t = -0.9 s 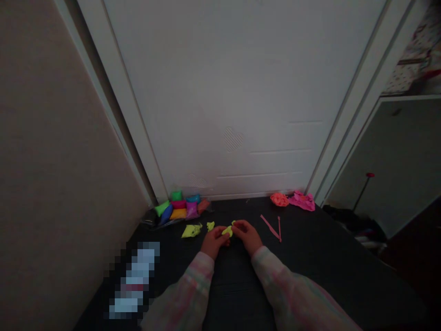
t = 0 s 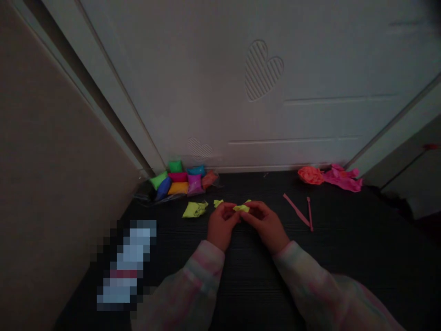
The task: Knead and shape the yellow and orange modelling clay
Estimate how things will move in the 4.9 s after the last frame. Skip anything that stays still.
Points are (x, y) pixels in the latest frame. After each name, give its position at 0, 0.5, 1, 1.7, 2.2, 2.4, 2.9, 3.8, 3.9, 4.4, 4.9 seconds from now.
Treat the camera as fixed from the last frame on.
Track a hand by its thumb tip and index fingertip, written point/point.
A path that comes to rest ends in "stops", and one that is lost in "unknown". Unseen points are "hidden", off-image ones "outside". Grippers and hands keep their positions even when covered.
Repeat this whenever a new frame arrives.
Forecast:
piece of yellow modelling clay: (242, 209) (242, 209) (241, 210) (241, 211) (239, 218) (240, 215) (243, 209) (240, 208) (242, 207) (242, 212) (244, 215)
left hand: (242, 214)/(236, 208) (243, 215)/(239, 208) (240, 212)/(235, 208) (246, 216)/(242, 209) (249, 221)/(240, 213) (247, 217)/(239, 213) (238, 212)/(236, 207) (244, 216)/(241, 210) (244, 216)/(241, 211) (243, 212)/(242, 208) (241, 211)/(243, 210)
right hand: (243, 214)/(244, 208) (244, 213)/(245, 210) (245, 211)/(247, 206) (245, 214)/(243, 211) (244, 219)/(239, 215) (246, 214)/(242, 212) (248, 214)/(244, 205) (243, 217)/(242, 202) (244, 215)/(242, 202) (246, 215)/(241, 210) (243, 218)/(239, 214)

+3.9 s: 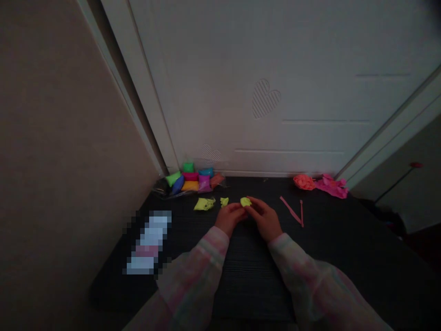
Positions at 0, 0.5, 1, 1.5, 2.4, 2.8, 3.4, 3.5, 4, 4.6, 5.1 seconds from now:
piece of yellow modelling clay: (245, 202) (245, 207) (247, 209) (249, 211) (248, 208) (247, 208) (247, 209) (247, 209) (247, 213) stops
right hand: (247, 209)/(245, 199) (248, 208)/(244, 205) (246, 211)/(243, 208) (245, 213)/(247, 215) (249, 212)/(249, 206) (249, 213)/(248, 206) (248, 214)/(248, 206) (248, 214)/(248, 206) (244, 219)/(244, 207) stops

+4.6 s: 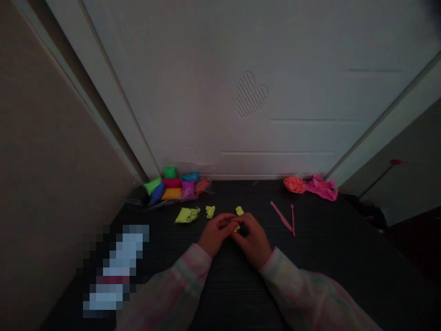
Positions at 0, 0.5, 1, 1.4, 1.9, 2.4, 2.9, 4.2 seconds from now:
piece of yellow modelling clay: (237, 227) (237, 225) (238, 220) (234, 219) stops
left hand: (238, 225)/(238, 218) (236, 223)/(237, 215) (239, 227)/(239, 216) (237, 225)/(237, 217) (235, 223)/(234, 221) (234, 222)/(228, 218) (238, 226)/(233, 218) (232, 219)/(234, 220)
right hand: (235, 231)/(233, 225) (233, 231)/(233, 220) (237, 224)/(238, 220) (241, 219)/(236, 215) (233, 228)/(233, 219) (236, 223)/(235, 215) stops

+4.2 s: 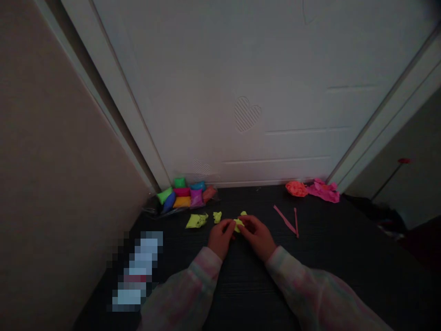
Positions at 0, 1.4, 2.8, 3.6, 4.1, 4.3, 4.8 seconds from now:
left hand: (236, 222)/(238, 224) (239, 227)/(240, 227) (238, 225)/(237, 227) (240, 229)/(242, 227) (243, 233)/(242, 230) (242, 231)/(242, 229) (237, 225)/(236, 223)

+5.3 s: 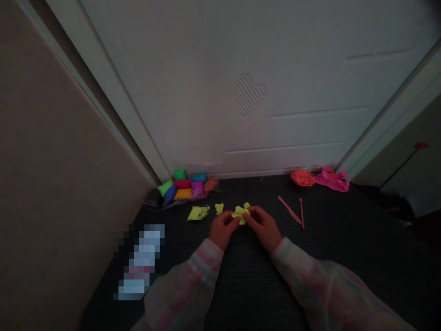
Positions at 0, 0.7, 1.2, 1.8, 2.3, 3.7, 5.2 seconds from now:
left hand: (241, 219)/(239, 221) (240, 216)/(237, 217) (237, 215)/(232, 212) (236, 217)/(236, 214) (240, 219)/(240, 209) (241, 222)/(241, 217) (239, 218)/(240, 210)

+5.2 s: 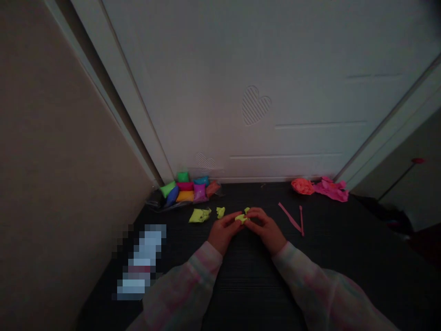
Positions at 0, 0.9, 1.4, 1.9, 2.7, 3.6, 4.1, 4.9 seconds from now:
left hand: (241, 222)/(242, 214) (238, 219)/(236, 215) (239, 222)/(239, 211) (241, 222)/(238, 217) (237, 224)/(237, 212) (244, 225)/(244, 216) (242, 223)/(237, 223) (241, 220)/(241, 215)
right hand: (246, 223)/(246, 219) (246, 222)/(244, 219) (244, 225)/(242, 221) (242, 227)/(240, 215) (244, 226)/(239, 214) (245, 221)/(244, 221) (241, 227)/(241, 222) (249, 221)/(242, 211)

